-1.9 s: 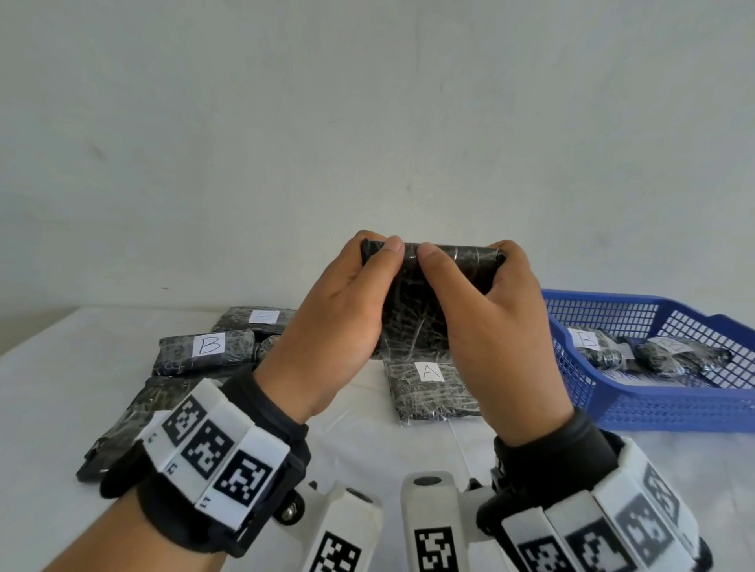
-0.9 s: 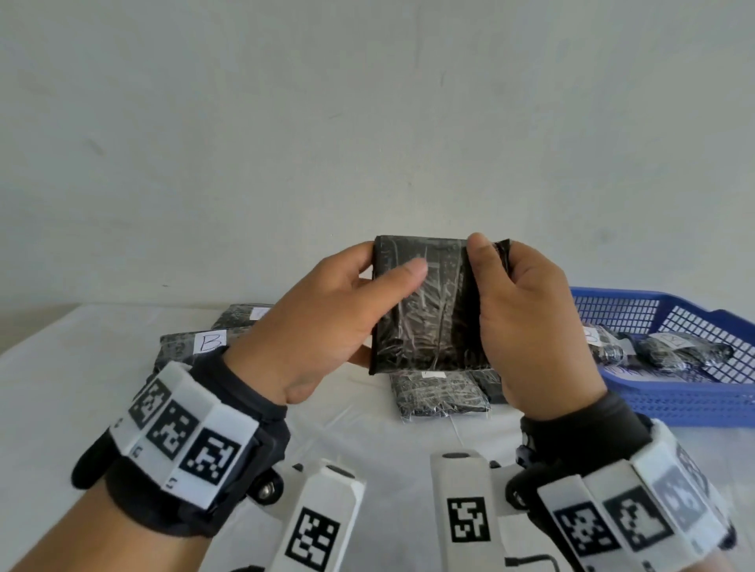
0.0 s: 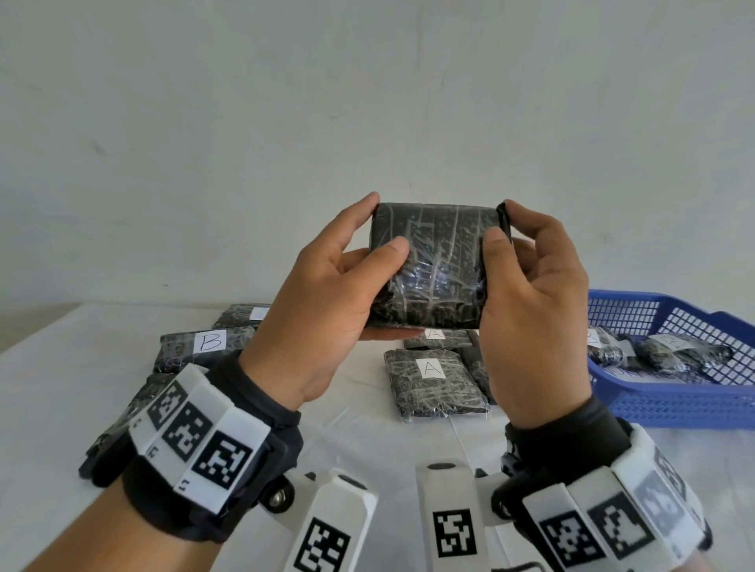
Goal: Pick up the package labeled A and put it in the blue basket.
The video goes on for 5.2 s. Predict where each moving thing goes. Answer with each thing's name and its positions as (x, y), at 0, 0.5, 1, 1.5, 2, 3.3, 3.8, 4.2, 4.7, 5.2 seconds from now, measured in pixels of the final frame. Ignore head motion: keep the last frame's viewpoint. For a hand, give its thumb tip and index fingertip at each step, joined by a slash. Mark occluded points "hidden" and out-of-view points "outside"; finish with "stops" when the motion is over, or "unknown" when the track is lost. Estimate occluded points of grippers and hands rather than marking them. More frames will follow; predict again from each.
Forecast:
small flat square black package labeled A: (436, 265) (423, 262) (435, 272) (437, 269) (440, 270) (428, 266) (426, 253) (417, 271) (425, 268) (425, 262)
left hand: (399, 245)/(382, 193) (399, 253)/(364, 203) (394, 235)/(425, 267) (420, 222)/(417, 262) (391, 211)/(435, 256) (425, 243)/(446, 262) (381, 211)/(418, 253) (405, 266)/(395, 237) (412, 266)/(416, 243) (390, 251)/(413, 248)
right hand: (495, 230)/(496, 208) (410, 257)/(483, 200) (453, 260)/(458, 254) (452, 238)/(446, 261) (459, 240)/(455, 260) (442, 252)/(428, 264) (472, 238)/(449, 256) (457, 270)/(475, 221) (452, 231)/(445, 264) (446, 256)/(442, 261)

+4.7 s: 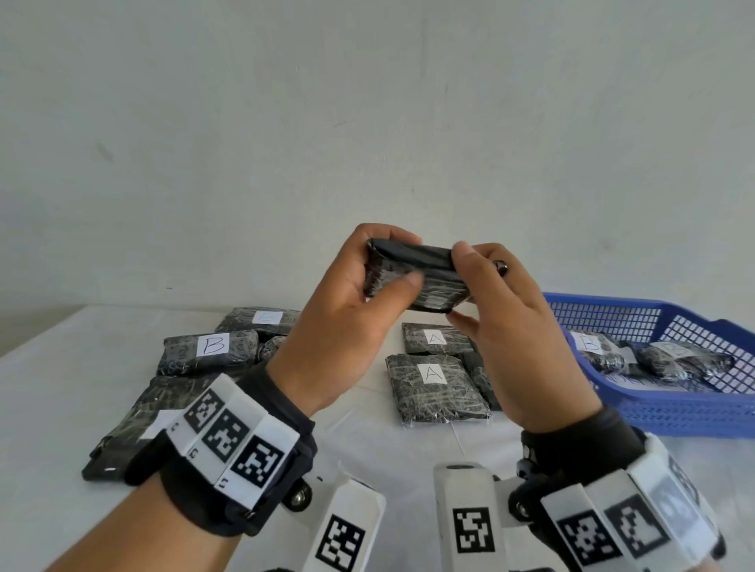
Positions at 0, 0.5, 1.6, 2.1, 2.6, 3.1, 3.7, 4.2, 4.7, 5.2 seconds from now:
small flat square black package labeled A: (429, 275) (430, 269) (412, 276) (379, 317) (347, 331) (354, 328) hidden hidden hidden hidden
rolled crumpled black package labeled A: (271, 348) (271, 348) (271, 348) (271, 348) (274, 375) (291, 370) (383, 259) (520, 296) (500, 307) (490, 326)
left hand: (417, 273)/(421, 250) (395, 258)/(418, 255) (367, 269)/(398, 262) (321, 275)/(317, 267) (313, 369)/(284, 346) (302, 393)/(282, 361) (362, 252)/(410, 272) (427, 271)/(441, 279) (413, 265)/(431, 279) (427, 273)/(431, 288)
right hand: (457, 239)/(449, 272) (450, 263)/(446, 268) (397, 320)/(436, 244) (352, 334)/(405, 328) (337, 333)/(366, 337) (335, 335)/(374, 340) (419, 270)/(421, 266) (507, 277)/(483, 279) (499, 275)/(484, 278) (462, 278)/(466, 280)

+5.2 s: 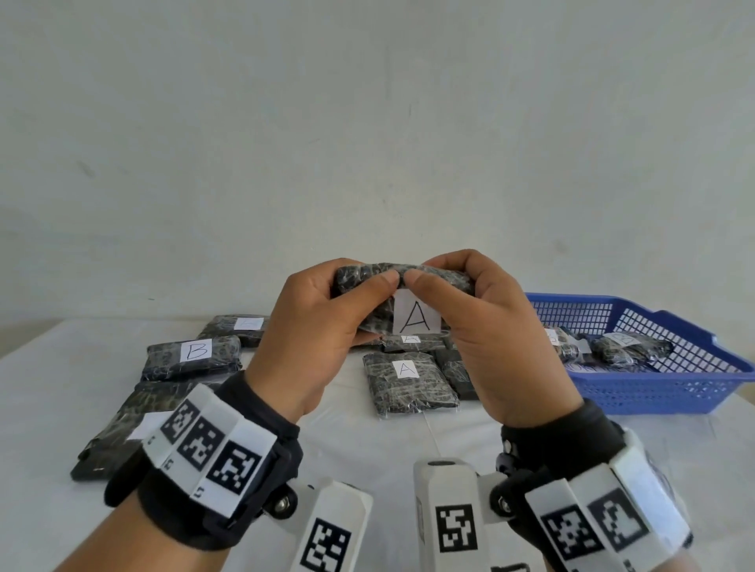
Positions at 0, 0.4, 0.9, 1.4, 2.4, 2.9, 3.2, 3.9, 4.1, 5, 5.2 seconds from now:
rolled crumpled black package labeled A: (403, 298) (421, 300) (408, 282) (407, 284) (408, 277) (405, 273) (410, 276) (410, 271) (410, 277) (411, 273) (407, 270)
left hand: (387, 272)/(392, 285) (375, 264)/(406, 286) (353, 252)/(384, 272) (377, 267)/(388, 277) (363, 263)/(384, 271) (379, 268)/(379, 241) (386, 276)/(387, 248) (365, 260)/(386, 255) (371, 267)/(387, 259) (372, 264)/(386, 264) (363, 260)/(381, 264)
right hand: (417, 276)/(422, 277) (435, 271)/(436, 276) (461, 259)/(438, 262) (432, 267)/(431, 269) (463, 260)/(442, 248) (430, 265)/(445, 237) (420, 274)/(445, 244) (470, 260)/(448, 250) (454, 264)/(444, 251) (445, 252)/(447, 238) (447, 266)/(440, 254)

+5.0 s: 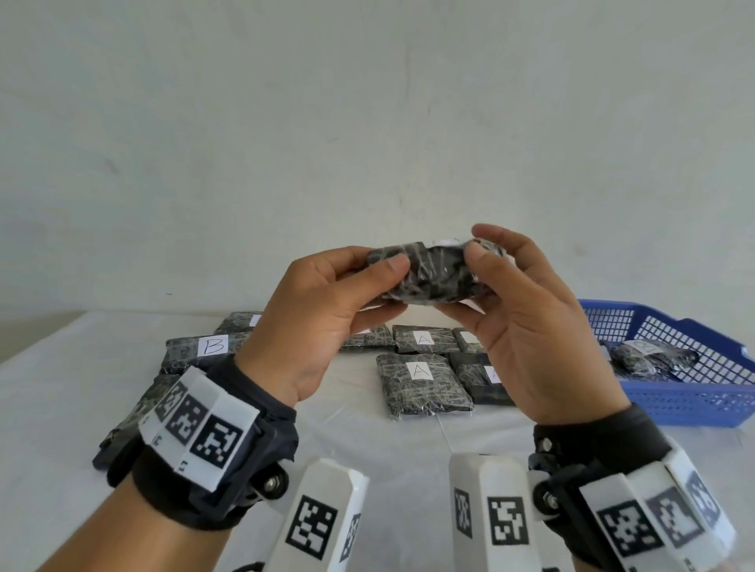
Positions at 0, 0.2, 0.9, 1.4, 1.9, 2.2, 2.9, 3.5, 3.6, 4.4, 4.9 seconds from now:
left hand: (392, 262)/(405, 264) (383, 258)/(400, 263) (399, 264)/(412, 259) (375, 252)/(402, 263) (395, 269)/(408, 265) (397, 267)/(406, 263) (377, 255)/(397, 266) (385, 268)/(399, 265) (393, 267)/(404, 266) (380, 250)/(403, 257) (389, 266)/(396, 259)
right hand: (466, 252)/(468, 238) (467, 267)/(460, 255) (473, 258)/(463, 252) (495, 259)/(464, 248) (465, 259)/(454, 259) (441, 270)/(449, 261) (480, 268)/(455, 249) (454, 276)/(453, 232) (454, 282)/(452, 238) (471, 267)/(457, 252) (472, 266)/(453, 258)

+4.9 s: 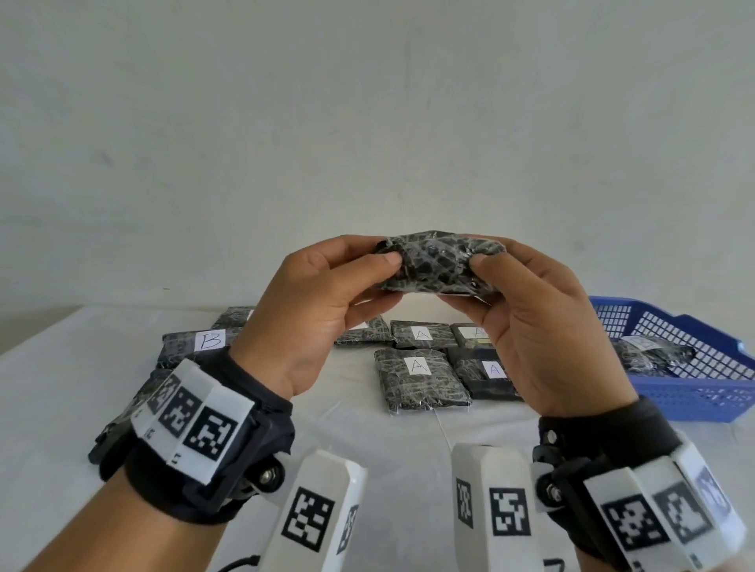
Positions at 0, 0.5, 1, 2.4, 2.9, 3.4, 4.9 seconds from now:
rolled crumpled black package labeled A: (438, 263) (410, 269) (422, 289) (434, 293) (426, 297) (435, 296) (580, 330)
left hand: (390, 259)/(396, 253) (419, 255)/(424, 277) (419, 279)/(432, 296) (432, 283)/(428, 303) (433, 295)/(418, 308) (401, 287)/(411, 292) (514, 328)/(506, 332)
right hand: (473, 260)/(454, 252) (443, 266)/(421, 242) (432, 286)/(415, 272) (442, 276)/(415, 297) (426, 287)/(408, 312) (414, 320)/(428, 264) (588, 359)/(573, 316)

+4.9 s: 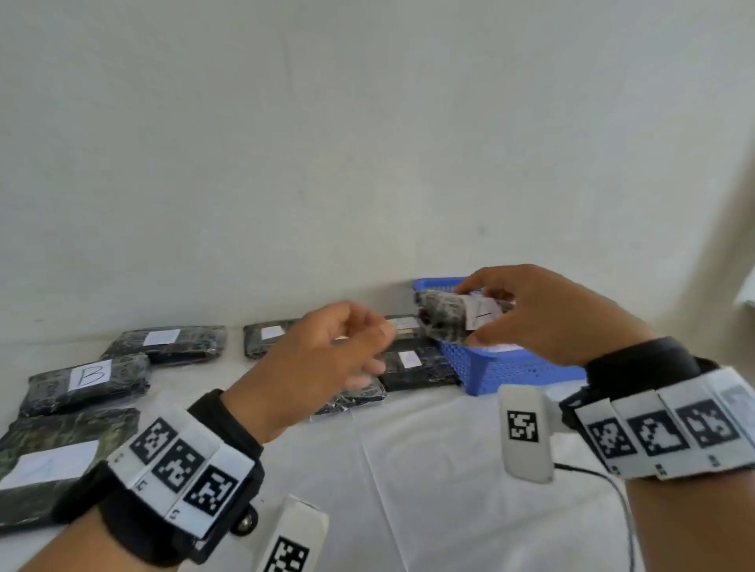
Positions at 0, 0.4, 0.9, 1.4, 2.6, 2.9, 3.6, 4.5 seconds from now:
rolled crumpled black package labeled A: (460, 316) (515, 317) (479, 346) hidden hidden hidden hidden hidden
large flat dark package labeled A in blue: (53, 465) (53, 465) (53, 465) (53, 465) (327, 306) (323, 318) (321, 321) (328, 301)
left hand: (390, 325)/(389, 328) (472, 333)/(464, 317) (469, 333)/(454, 326) (278, 293)/(276, 286) (206, 240)/(236, 254) (218, 257)/(236, 257) (221, 251)/(239, 270) (216, 260)/(232, 257)
right hand: (468, 343)/(453, 304) (530, 332)/(511, 300) (493, 352)/(490, 340) (305, 329)/(321, 321) (272, 237)/(269, 243) (275, 244)/(286, 244) (254, 247)/(288, 259) (285, 256)/(279, 245)

